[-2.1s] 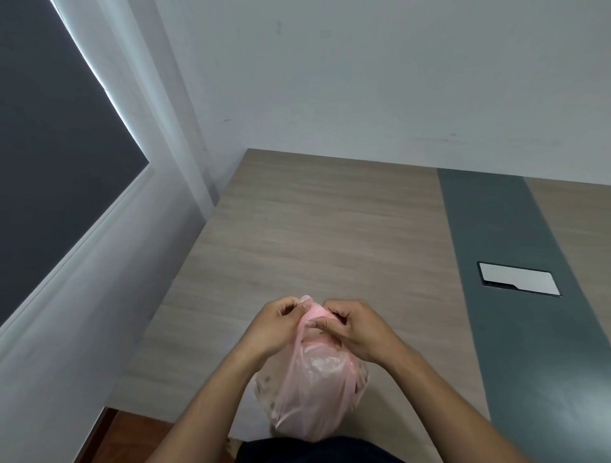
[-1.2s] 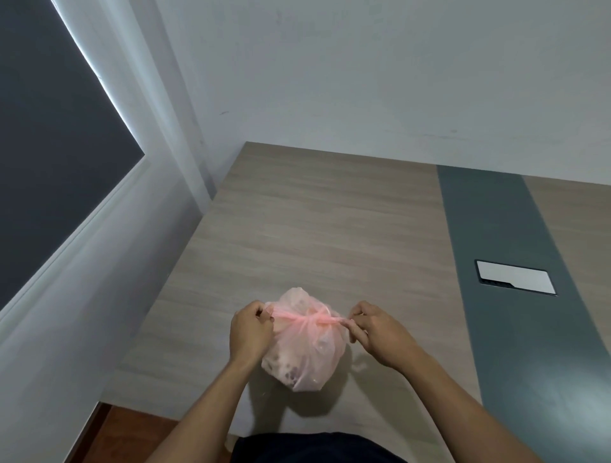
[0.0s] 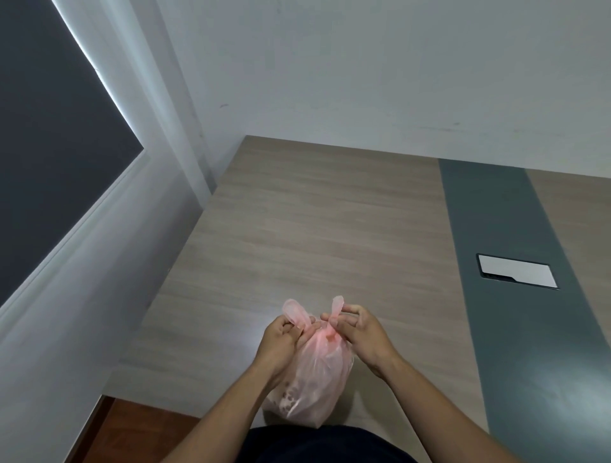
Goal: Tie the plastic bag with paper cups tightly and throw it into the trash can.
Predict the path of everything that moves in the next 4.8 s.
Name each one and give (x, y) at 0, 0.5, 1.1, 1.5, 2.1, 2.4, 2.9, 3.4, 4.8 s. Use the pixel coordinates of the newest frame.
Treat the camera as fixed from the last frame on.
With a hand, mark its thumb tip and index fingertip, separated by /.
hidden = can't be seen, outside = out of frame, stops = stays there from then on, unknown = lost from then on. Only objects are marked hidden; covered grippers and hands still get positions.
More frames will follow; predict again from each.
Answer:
left hand: (310, 322)/(313, 322) (315, 336)/(310, 310) (305, 331)/(299, 334) (305, 330)/(297, 333) (313, 324)/(305, 330) (311, 328)/(304, 332) (305, 321)/(298, 324) (298, 316)/(293, 322) (306, 353)/(298, 338)
right hand: (331, 321)/(336, 312) (327, 328)/(320, 322) (315, 326)/(317, 324) (319, 331)/(312, 322) (313, 309)/(327, 328) (317, 305)/(318, 309) (309, 331)/(307, 323) (310, 325)/(315, 316) (318, 332)/(323, 333)

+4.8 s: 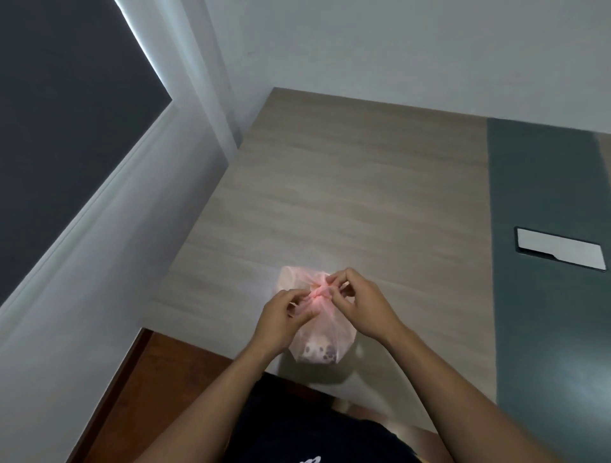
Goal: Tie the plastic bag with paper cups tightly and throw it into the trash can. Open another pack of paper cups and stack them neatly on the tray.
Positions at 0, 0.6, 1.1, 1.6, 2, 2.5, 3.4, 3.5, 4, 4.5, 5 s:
pink plastic bag of paper cups: (320, 320) (289, 348) (225, 423) outside outside outside outside outside stops
left hand: (317, 308)/(311, 294) (260, 342)/(260, 337) outside/(156, 460) outside outside outside outside outside outside outside outside
right hand: (330, 290)/(335, 291) (280, 333)/(277, 329) (178, 451)/(175, 446) outside outside outside outside outside outside outside outside

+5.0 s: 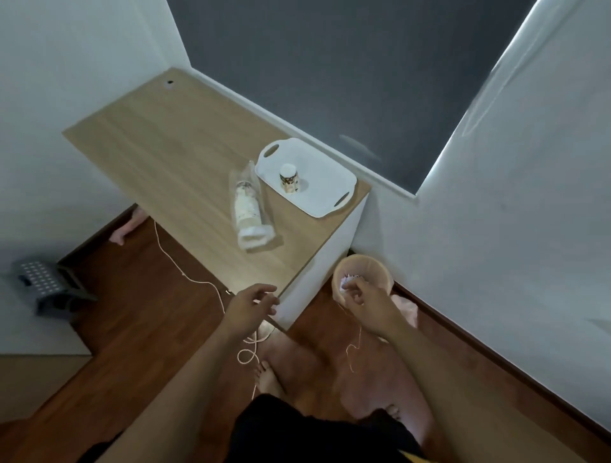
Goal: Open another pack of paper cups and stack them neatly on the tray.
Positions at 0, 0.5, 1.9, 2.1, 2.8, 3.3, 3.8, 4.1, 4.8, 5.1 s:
clear plastic cup sleeve: (249, 208) (249, 208) (254, 202) (250, 197) (247, 201) (250, 202) (223, 176) (221, 166) (248, 160) (251, 163)
stack of patterned paper cups: (248, 215) (248, 215) (249, 202) (242, 194) (231, 189) (239, 188) (251, 155) (253, 146) (251, 158) (260, 142)
stack of patterned paper cups: (245, 194) (245, 194) (243, 186) (240, 182) (231, 199) (216, 186) (202, 172) (204, 178) (233, 175) (236, 179)
left hand: (269, 297)/(276, 292) (228, 247)/(236, 244) (228, 207)/(249, 182) (229, 208)/(249, 162) (214, 199)/(241, 182) (218, 189)/(238, 174) (198, 166)/(209, 160) (214, 150)/(210, 154) (235, 137)/(245, 148) (236, 146)/(237, 147)
right hand: (348, 296)/(344, 289) (287, 256)/(287, 252) (253, 201)/(254, 206) (244, 182)/(242, 193) (237, 182)/(236, 180) (243, 200)/(240, 202) (252, 151)/(252, 160) (255, 140)/(258, 150) (228, 168)/(262, 150) (247, 143)/(263, 138)

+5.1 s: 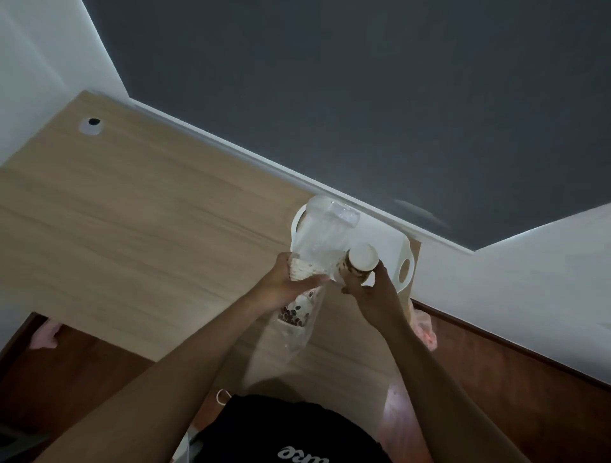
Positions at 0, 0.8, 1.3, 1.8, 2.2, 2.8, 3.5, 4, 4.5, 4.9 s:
clear plastic cup sleeve: (311, 265) (308, 267) (322, 302) (315, 306) (291, 296) (261, 268) (313, 244) (311, 252) (295, 260) (305, 264)
stack of patterned paper cups: (301, 294) (287, 290) (303, 301) (297, 307) (314, 293) (346, 257) (320, 272) (359, 258) (360, 258) (364, 254)
left hand: (328, 277)/(299, 257) (301, 307)/(287, 292) (299, 328)/(297, 297) (287, 331)/(293, 297) (267, 308)/(261, 302) (263, 299)/(253, 298) (307, 289)/(313, 265) (313, 278)/(320, 257) (294, 288)/(296, 276) (293, 290)/(292, 287)
right hand: (342, 270)/(357, 254) (380, 239)/(379, 237) (322, 325)/(304, 294) (311, 316)/(316, 317) (348, 306)/(355, 317) (368, 262)/(355, 265) (341, 272)/(334, 256) (339, 265)/(363, 246) (355, 261)/(374, 243) (358, 260)/(381, 242)

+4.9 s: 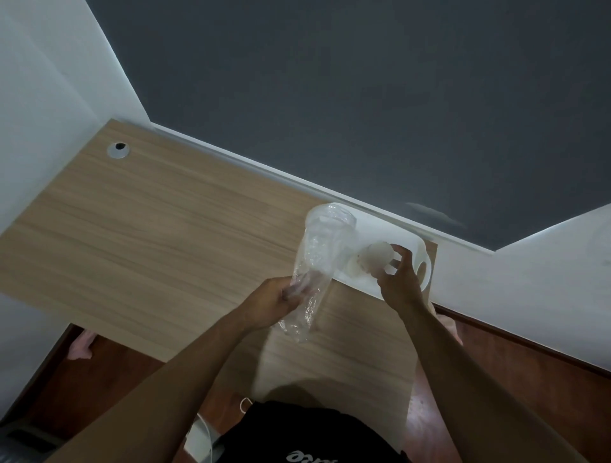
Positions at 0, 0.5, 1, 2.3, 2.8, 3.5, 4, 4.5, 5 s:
clear plastic cup sleeve: (316, 269) (352, 259) (430, 306) (465, 326) (461, 321) hidden hidden hidden hidden
left hand: (306, 296)/(305, 293) (344, 305)/(352, 272) (405, 300)/(410, 286) (457, 318)/(444, 306) (440, 319)/(443, 313) (338, 319)/(330, 285) (331, 319)/(326, 287) stops
right hand: (370, 263)/(392, 246) (377, 280)/(374, 282) (450, 324)/(433, 321) (485, 336)/(471, 343) (472, 334)/(462, 332) (356, 319)/(369, 302) (349, 319)/(369, 300) (348, 321)/(368, 302) (348, 324)/(365, 306)

